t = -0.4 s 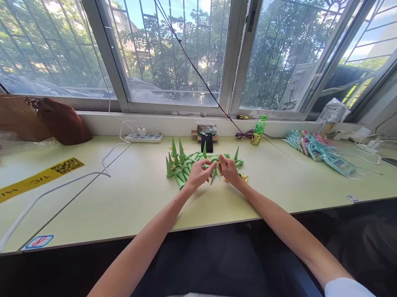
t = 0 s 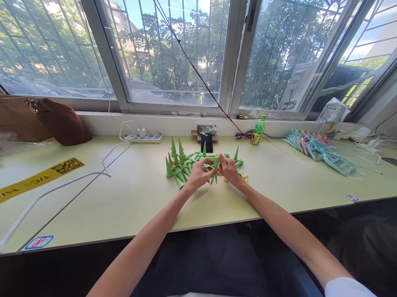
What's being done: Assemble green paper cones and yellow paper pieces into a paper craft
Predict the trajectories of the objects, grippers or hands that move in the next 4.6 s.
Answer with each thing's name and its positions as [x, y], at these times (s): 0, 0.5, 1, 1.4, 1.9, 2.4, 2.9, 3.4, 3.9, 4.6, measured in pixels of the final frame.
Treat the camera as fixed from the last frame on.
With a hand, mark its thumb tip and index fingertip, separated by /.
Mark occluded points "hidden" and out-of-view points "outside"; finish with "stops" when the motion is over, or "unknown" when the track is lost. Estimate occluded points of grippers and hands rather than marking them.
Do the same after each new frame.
left hand: [220, 170]/[213, 166] [214, 167]/[214, 164] [214, 155]/[212, 170] [219, 157]/[217, 176] [220, 162]/[219, 173] [220, 165]/[214, 176] [220, 170]/[212, 176] [220, 170]/[215, 174] [216, 171]/[216, 162] [214, 172]/[218, 162]

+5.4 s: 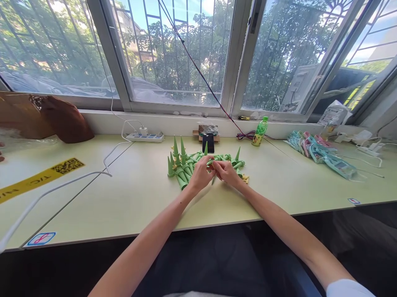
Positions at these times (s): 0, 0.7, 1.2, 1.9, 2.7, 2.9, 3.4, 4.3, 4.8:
right hand: [213, 162]/[213, 173] [215, 158]/[215, 171] [214, 157]/[211, 168] [212, 164]/[209, 170] [211, 167]/[212, 172] [211, 167]/[212, 173] [211, 166]/[211, 173] [208, 171]/[215, 180] [208, 167]/[214, 176]

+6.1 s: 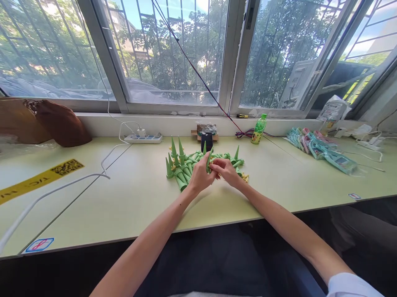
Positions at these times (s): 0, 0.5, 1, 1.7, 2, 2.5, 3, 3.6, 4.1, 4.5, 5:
left hand: [213, 168]/[213, 152] [212, 171]/[213, 153] [214, 169]/[213, 154] [214, 170]/[214, 155] [214, 169]/[214, 154] [214, 169]/[213, 153] [213, 171]/[215, 154] [213, 171]/[215, 158] [213, 173]/[215, 161] [212, 171]/[215, 160] [212, 170]/[213, 154]

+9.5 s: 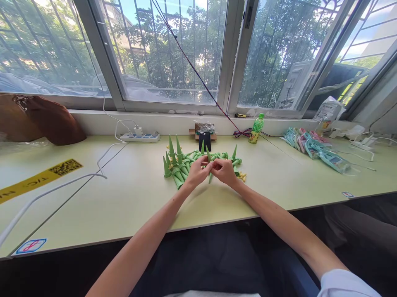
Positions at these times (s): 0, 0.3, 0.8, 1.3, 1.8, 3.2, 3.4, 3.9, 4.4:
left hand: [214, 163]/[216, 161] [214, 161]/[215, 163] [212, 161]/[209, 168] [211, 157]/[209, 168] [209, 157]/[206, 167] [211, 158]/[212, 157] [212, 159]/[212, 158] [211, 161]/[216, 160] [212, 161]/[216, 161]
right hand: [210, 166]/[218, 171] [208, 166]/[218, 171] [208, 167]/[217, 172] [207, 166]/[217, 171] [207, 166]/[217, 171] [213, 156]/[216, 168] stops

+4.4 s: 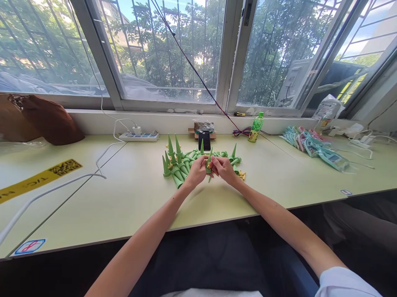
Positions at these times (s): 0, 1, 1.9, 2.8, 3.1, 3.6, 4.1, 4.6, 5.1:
left hand: [211, 160]/[215, 160] [213, 156]/[214, 162] [215, 158]/[214, 164] [214, 157]/[214, 163] [216, 159]/[213, 162] [209, 159]/[206, 162] [210, 164]/[208, 165] [210, 166]/[206, 171] [212, 159]/[208, 163]
right hand: [212, 157]/[212, 168] [211, 156]/[215, 168] [210, 159]/[215, 169] [210, 157]/[215, 169] [212, 154]/[215, 166] [217, 152]/[219, 162] [217, 153]/[223, 162] [218, 154]/[222, 162] [217, 164]/[217, 167]

